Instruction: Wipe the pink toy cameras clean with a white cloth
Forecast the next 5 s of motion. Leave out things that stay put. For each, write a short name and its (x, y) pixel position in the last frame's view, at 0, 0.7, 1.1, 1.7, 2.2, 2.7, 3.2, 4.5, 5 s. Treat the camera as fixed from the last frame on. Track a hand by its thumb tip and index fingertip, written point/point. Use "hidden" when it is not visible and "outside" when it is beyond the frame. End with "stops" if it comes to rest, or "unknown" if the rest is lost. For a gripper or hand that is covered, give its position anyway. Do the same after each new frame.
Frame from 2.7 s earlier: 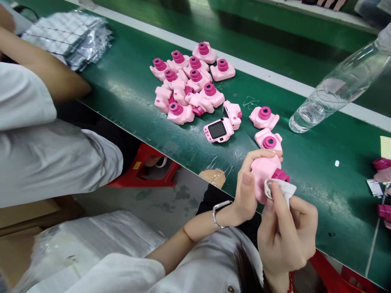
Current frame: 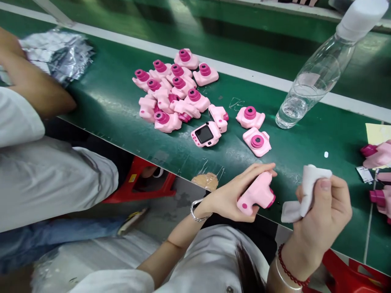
pink toy camera: (257, 193) (264, 170) (256, 177) (277, 175) (260, 181) (266, 184) (262, 187) (306, 195) outside
white cloth: hidden (252, 176) (275, 181) (302, 178) (278, 170) (300, 169) (296, 201) (346, 223) outside
left hand: (258, 210)/(276, 168) (261, 156)/(271, 158) (256, 154)/(263, 150) (290, 198)/(269, 151) (272, 193)/(267, 165) (274, 209)/(268, 167) (271, 212)/(267, 165) (308, 209)/(315, 177) (267, 159)/(261, 133)

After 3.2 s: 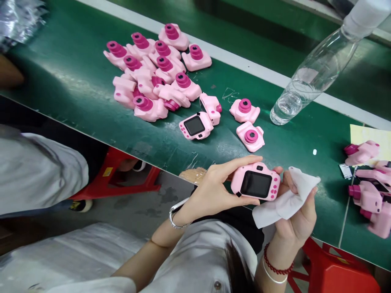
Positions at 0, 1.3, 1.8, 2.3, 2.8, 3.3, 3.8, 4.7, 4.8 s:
pink toy camera: (256, 182) (295, 190) (379, 200) stops
pink toy camera: (250, 136) (250, 136) (253, 137) (282, 188) (255, 184) (248, 182) (253, 176) (258, 159) (252, 159)
white cloth: (290, 197) (330, 215) (378, 235) (339, 205) (302, 177) (267, 164) (286, 195) (252, 165) (278, 166)
left hand: (265, 207)/(263, 160) (297, 204)/(306, 173) (261, 154)/(256, 128) (279, 208)/(277, 188) (249, 169)/(264, 156) (242, 168)/(265, 157) (229, 161)/(268, 155) (243, 140)/(272, 154) (236, 139)/(264, 150)
right hand: (310, 185)/(282, 182) (355, 208)/(329, 199) outside unknown

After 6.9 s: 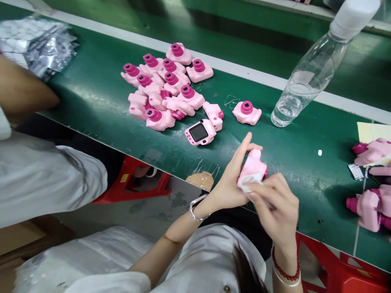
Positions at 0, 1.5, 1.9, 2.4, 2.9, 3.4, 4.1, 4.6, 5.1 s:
pink toy camera: (252, 170) (244, 180) (264, 188) (262, 192) (260, 183) (261, 185) (259, 191) (263, 188) (264, 188)
white cloth: (250, 181) (296, 211) (281, 189) (286, 172) (282, 184) (288, 177) (286, 190) (284, 187) (275, 167)
left hand: (267, 189)/(255, 134) (238, 158)/(253, 166) (269, 200)/(274, 164) (275, 218)/(267, 173) (268, 192)/(266, 165) (267, 194)/(267, 168) (267, 208)/(265, 167) (275, 214)/(262, 151) (266, 192)/(269, 166)
right hand: (255, 186)/(247, 187) (302, 210)/(293, 205) (280, 195)/(270, 196) (292, 175)/(281, 180) (275, 183)/(270, 182) (290, 168)/(286, 167) (293, 178)/(283, 183) (291, 176)/(283, 180) (271, 173)/(268, 175)

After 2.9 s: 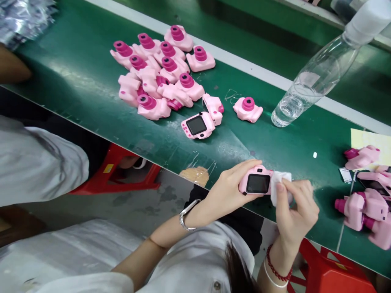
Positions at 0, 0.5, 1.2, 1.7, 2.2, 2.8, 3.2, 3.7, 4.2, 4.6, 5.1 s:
pink toy camera: (258, 181) (259, 183) (257, 190) (260, 187) (263, 187) (261, 179) (265, 186) (269, 185) (267, 184) (266, 186) (263, 189)
white cloth: (280, 184) (286, 178) (284, 190) (281, 186) (273, 167) (269, 208) (302, 221) (294, 213) (286, 198) (295, 205) (286, 212)
left hand: (266, 191)/(264, 164) (264, 193)/(266, 167) (264, 207)/(265, 166) (272, 213)/(263, 151) (264, 191)/(270, 165) (255, 181)/(268, 163) (269, 194)/(280, 171) (263, 184)/(281, 170) (264, 187)/(280, 173) (265, 188)/(275, 170) (266, 189)/(273, 173)
right hand: (273, 182)/(268, 182) (288, 169)/(285, 168) (292, 179)/(281, 183) (289, 177)/(280, 179) (269, 172)/(265, 174) (266, 214)/(258, 213) (295, 218)/(289, 218) (287, 213)/(284, 210) (281, 206)/(283, 199) (294, 202)/(297, 207) (281, 207)/(288, 218)

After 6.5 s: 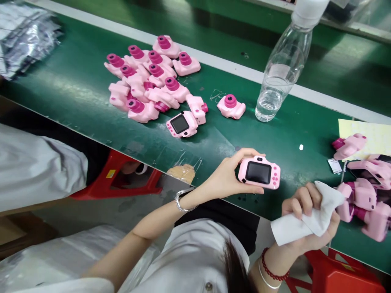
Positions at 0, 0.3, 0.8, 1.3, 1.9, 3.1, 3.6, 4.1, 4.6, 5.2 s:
pink toy camera: (260, 173) (345, 180) stops
pink toy camera: (231, 107) (231, 107) (231, 107) (231, 107) (231, 107) (231, 107) (239, 143) (219, 172) (211, 168) (215, 167)
white cloth: (310, 215) (328, 205) (325, 213) (294, 186) (284, 183) hidden hidden (242, 183) (223, 165) (254, 196)
clear plastic bottle with white cap: (287, 63) (287, 63) (285, 74) (257, 133) (247, 121) (282, 98) stops
left hand: (263, 192)/(261, 158) (294, 187)/(300, 148) (293, 104)/(286, 61) (257, 133)/(274, 127) (249, 122)/(273, 123) (254, 140)/(253, 89) (237, 165)/(239, 133) (193, 179)/(228, 147) (190, 144)/(223, 148) (178, 133)/(221, 146)
right hand: (332, 210)/(322, 207) (345, 199)/(335, 198) (368, 206)/(334, 200) (326, 182)/(305, 167) (308, 178)/(296, 169) unknown

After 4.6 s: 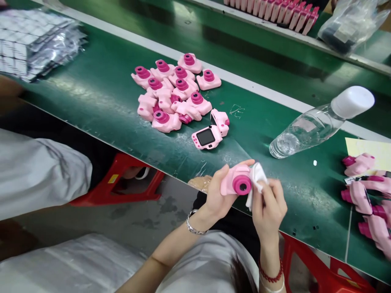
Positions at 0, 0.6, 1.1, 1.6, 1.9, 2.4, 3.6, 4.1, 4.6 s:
pink toy camera: (237, 181) (242, 181) (249, 177) (253, 167) (255, 168) (250, 168) (236, 179) (243, 179) (244, 189)
white cloth: (257, 181) (289, 212) (248, 176) (279, 196) (262, 191) (284, 183) (252, 192) (287, 190) (256, 180)
left hand: (232, 162)/(254, 165) (224, 153)/(254, 164) (230, 163)/(252, 161) (231, 147)/(262, 160) (235, 146)/(269, 169) (234, 152)/(258, 161) (230, 157)/(249, 174) (247, 205)/(258, 150) (247, 198)/(255, 146)
right hand: (255, 187)/(247, 187) (302, 190)/(295, 202) (247, 193)/(241, 189) (284, 192)/(273, 208) (258, 192)/(250, 195) (293, 172)/(283, 190) (250, 191)/(246, 197) (291, 172)/(285, 191) (253, 184)/(247, 192)

